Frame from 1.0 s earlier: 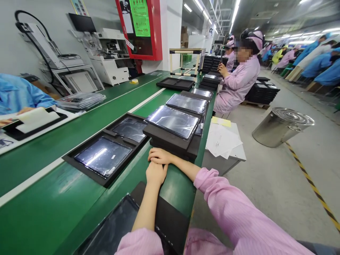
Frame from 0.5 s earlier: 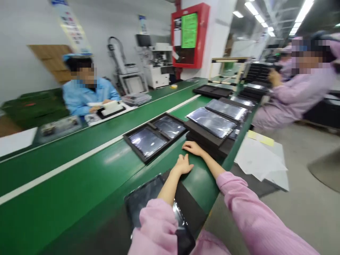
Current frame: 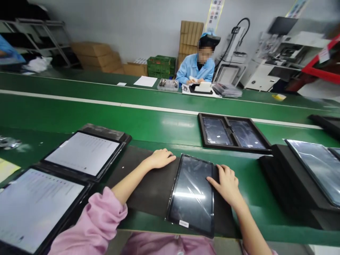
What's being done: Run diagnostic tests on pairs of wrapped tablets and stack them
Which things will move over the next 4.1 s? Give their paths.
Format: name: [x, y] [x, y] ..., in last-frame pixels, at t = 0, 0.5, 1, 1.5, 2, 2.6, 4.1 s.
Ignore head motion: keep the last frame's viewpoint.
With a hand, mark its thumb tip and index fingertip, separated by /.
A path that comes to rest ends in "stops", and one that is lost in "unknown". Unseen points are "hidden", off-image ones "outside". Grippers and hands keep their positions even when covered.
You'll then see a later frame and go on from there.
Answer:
black tablet in clear plastic wrap: [193, 193] [194, 185] [192, 173] [194, 171] stops
left hand: [173, 156]/[172, 156] [174, 161]/[173, 151] [168, 151]/[169, 147] [175, 158]/[175, 147] [175, 158]/[176, 146] [172, 150]/[172, 156] [179, 160]/[177, 141]
right hand: [213, 172]/[216, 166] [210, 169]/[212, 162] [209, 155]/[210, 148] [201, 174]/[192, 174] [219, 151]/[217, 148] [214, 151]/[217, 151] [202, 169]/[195, 163]

